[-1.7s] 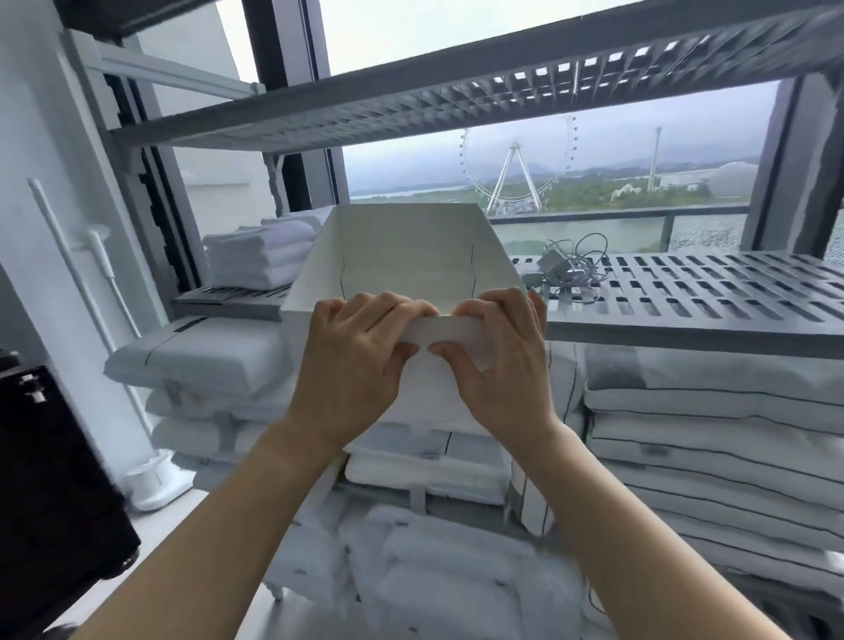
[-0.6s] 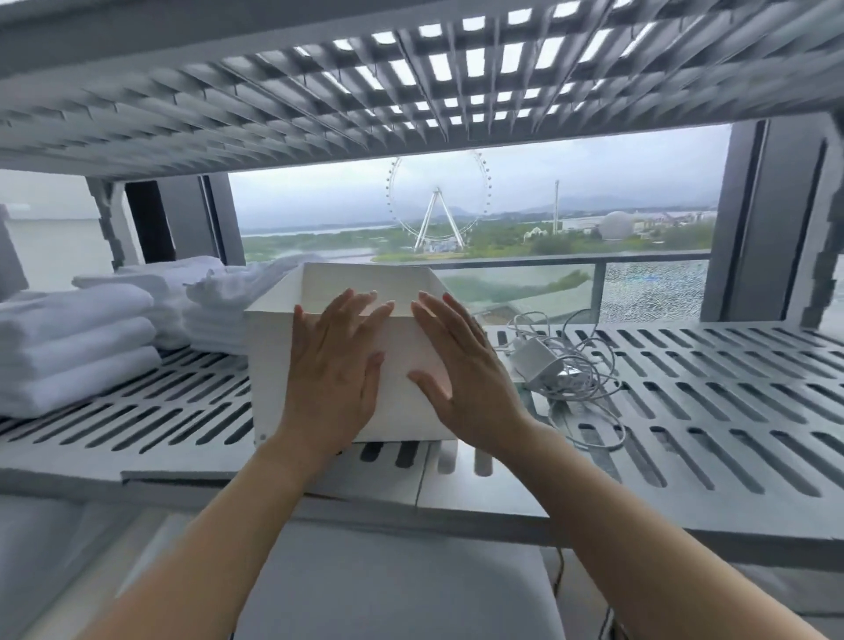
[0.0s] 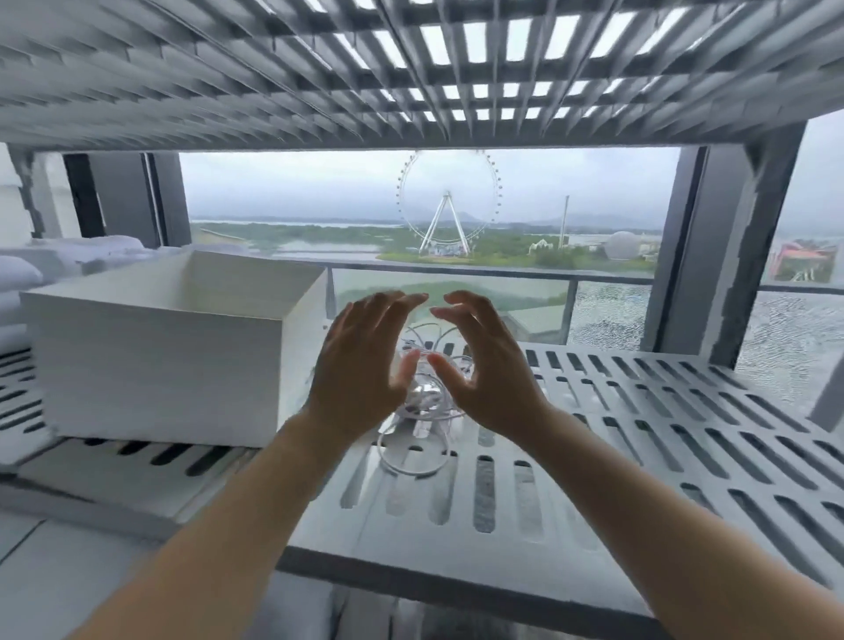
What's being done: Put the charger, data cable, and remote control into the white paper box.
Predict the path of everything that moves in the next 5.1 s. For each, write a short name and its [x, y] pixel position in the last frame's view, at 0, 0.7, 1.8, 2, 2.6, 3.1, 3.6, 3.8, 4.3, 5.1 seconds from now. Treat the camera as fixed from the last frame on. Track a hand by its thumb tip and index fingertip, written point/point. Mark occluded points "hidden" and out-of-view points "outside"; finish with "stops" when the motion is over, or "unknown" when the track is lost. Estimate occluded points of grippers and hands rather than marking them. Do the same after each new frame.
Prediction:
white charger with tangled cable: [423, 399] [423, 399] [430, 394] [427, 396] [431, 396] [438, 390] [460, 378] stops
small mint-green case: hidden [332, 404] hidden hidden hidden hidden [357, 390] [362, 398] [367, 392] [399, 322]
flat pale packet: hidden hidden hidden hidden hidden [392, 392] [392, 392] [392, 392] [393, 373] [394, 292]
left hand: [419, 350]/[417, 296] [438, 392]/[416, 350] [402, 393]/[410, 353] [392, 398]/[402, 370] [374, 396]/[407, 389] [407, 395]/[416, 384] [375, 402]/[366, 375] [381, 412]/[374, 376] [380, 407]/[374, 381] [410, 330]/[402, 291]
right hand: [429, 352]/[435, 310] [436, 402]/[432, 372] [450, 380]/[435, 350] [434, 400]/[431, 357] [445, 399]/[439, 357] [448, 387]/[452, 373] [404, 388]/[398, 364] [379, 403]/[373, 373] [381, 416]/[380, 406] [421, 313]/[402, 293]

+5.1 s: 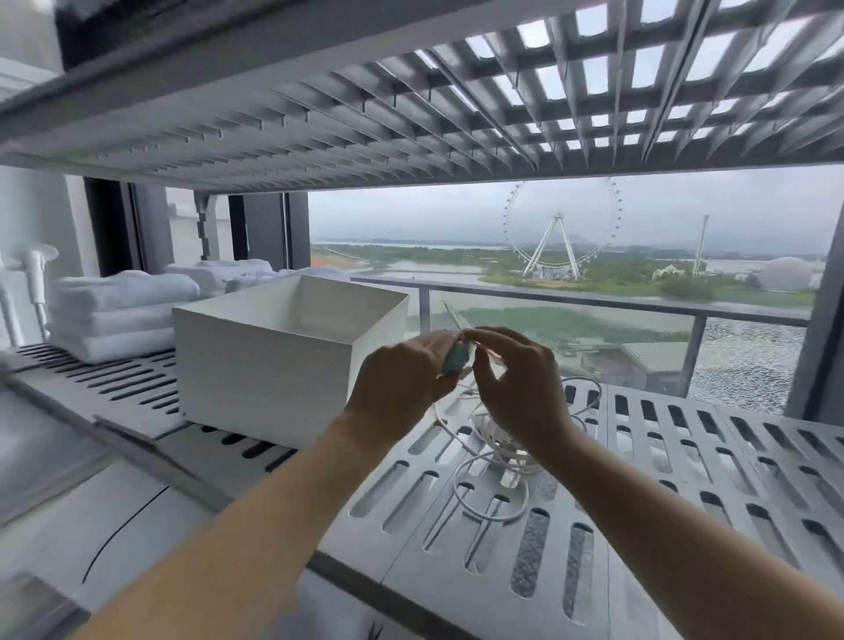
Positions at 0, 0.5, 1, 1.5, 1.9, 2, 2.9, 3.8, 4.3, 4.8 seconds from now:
white charger with tangled cable: [508, 442] [508, 442] [508, 442] [508, 442] [508, 442] [508, 442] [508, 442] [545, 421] [549, 430] [534, 432]
small mint-green case: [455, 356] [342, 289] [284, 294] [274, 339] hidden hidden hidden hidden hidden hidden
flat pale packet: [460, 325] [372, 267] [328, 285] [332, 362] hidden hidden hidden hidden hidden hidden
slim white remote control: hidden hidden hidden hidden hidden hidden hidden [510, 430] [519, 433] [481, 420]
left hand: [466, 366]/[463, 326] [341, 296]/[355, 270] [278, 297]/[295, 291] [270, 334]/[292, 328] [281, 338]/[298, 322] [289, 313]/[300, 300] [523, 398]/[530, 373] [526, 460]/[505, 383] [525, 446]/[524, 424] [475, 426]/[471, 397]
right hand: [481, 349]/[462, 328] [374, 288]/[362, 271] [313, 275]/[313, 272] [321, 331]/[315, 339] [300, 329]/[312, 323] [309, 307]/[319, 301] [536, 402]/[541, 380] [548, 428]/[545, 381] [540, 446]/[561, 399] [535, 447]/[535, 395]

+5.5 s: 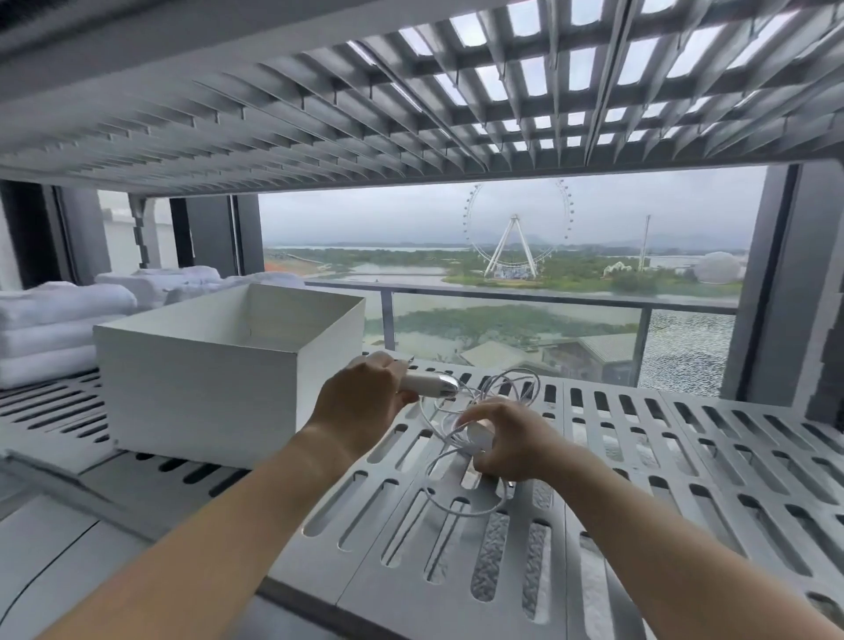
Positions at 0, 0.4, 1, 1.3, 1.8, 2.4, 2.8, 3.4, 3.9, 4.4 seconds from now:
white paper box: [227, 373] [227, 373] [227, 373] [227, 373] [227, 373] [227, 373] [227, 373] [227, 373] [234, 375] [250, 385]
white charger with tangled cable: [477, 433] [438, 364] [240, 282] [200, 280] [182, 307] [154, 311] [134, 318] stops
slim white remote control: [425, 384] [394, 320] [229, 267] [225, 281] [218, 309] [215, 348] hidden hidden hidden hidden
left hand: [418, 389]/[410, 361] [390, 328]/[381, 297] [220, 274]/[216, 249] [218, 283]/[212, 280] [211, 309]/[205, 303] [215, 358]/[232, 331] [225, 328]/[238, 310] [198, 317]/[216, 330] [187, 345]/[203, 327] [206, 385]/[221, 334]
right hand: [467, 456]/[451, 426] [444, 385]/[427, 340] [297, 310]/[276, 267] [272, 311]/[247, 276] [232, 360]/[238, 316] [244, 332]/[250, 310] [245, 325]/[250, 311] [216, 321]/[224, 330] [197, 348]/[227, 355] [200, 404]/[230, 351]

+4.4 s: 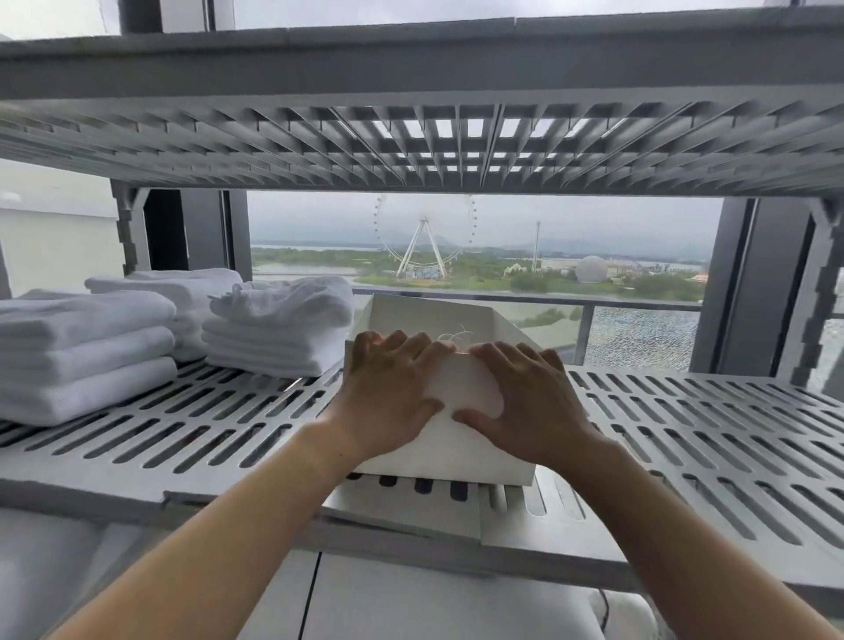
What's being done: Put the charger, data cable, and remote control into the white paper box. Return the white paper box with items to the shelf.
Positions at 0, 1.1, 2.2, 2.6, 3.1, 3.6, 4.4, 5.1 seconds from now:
white paper box: [442, 392] [677, 444] [668, 503] [642, 566] outside hidden hidden hidden
left hand: [449, 393]/[456, 342] [689, 474]/[670, 399] [648, 612]/[652, 523] outside unknown
right hand: [451, 412]/[465, 359] [708, 477]/[747, 410] outside/[811, 571] outside unknown

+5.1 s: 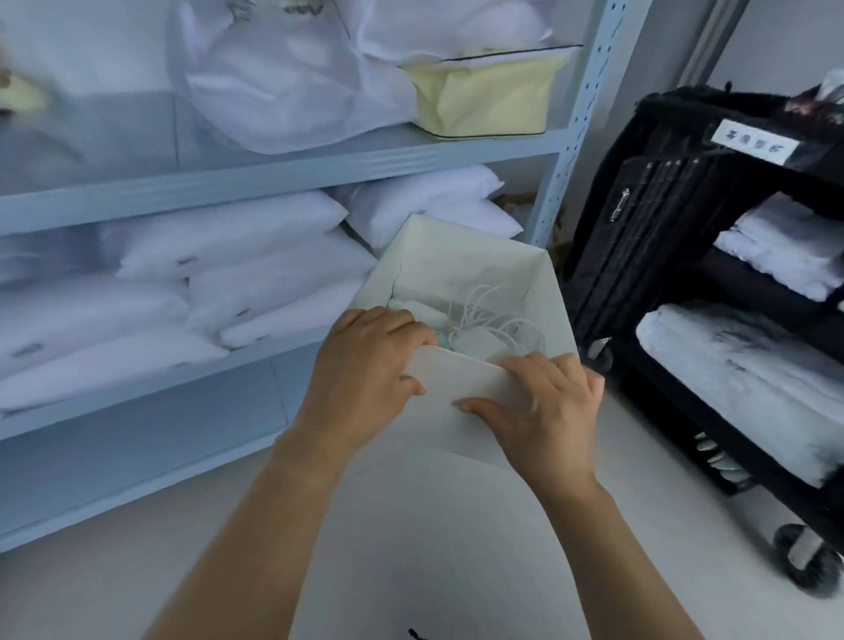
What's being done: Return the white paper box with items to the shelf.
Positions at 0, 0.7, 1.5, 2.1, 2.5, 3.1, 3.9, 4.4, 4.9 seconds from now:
white paper box: [455, 337] [290, 150] outside outside hidden hidden hidden hidden hidden
left hand: [417, 397]/[426, 349] [262, 212]/[257, 155] [39, 72]/outside outside unknown
right hand: [461, 396]/[495, 373] [305, 207]/[334, 169] [94, 70]/[126, 18] outside unknown

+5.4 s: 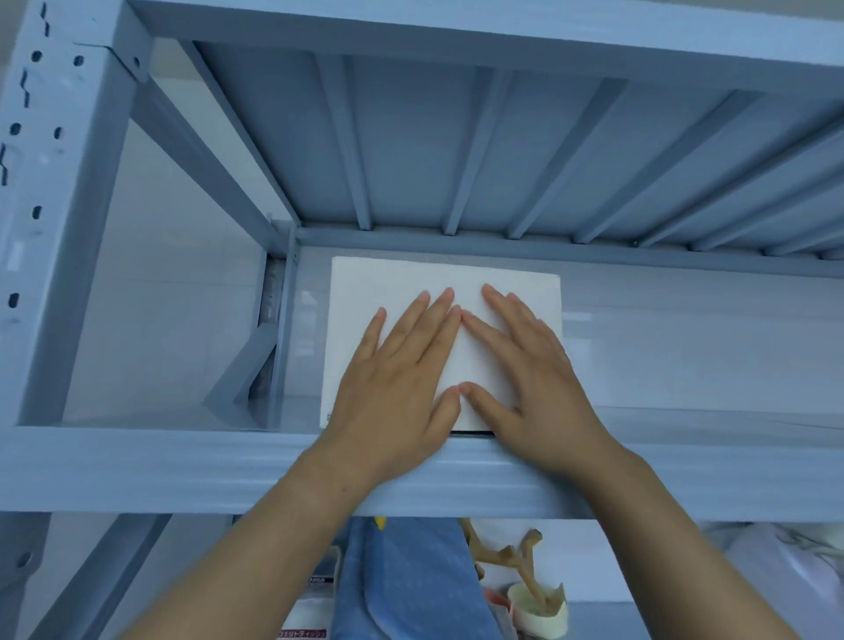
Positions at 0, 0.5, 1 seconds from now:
white paper box: [443, 346] [422, 344] [335, 345]
left hand: [455, 380]/[456, 302] [419, 295]/[424, 258] [339, 307]/[342, 265]
right hand: [461, 379]/[462, 305] [417, 349]/[437, 269] [321, 351]/[348, 272]

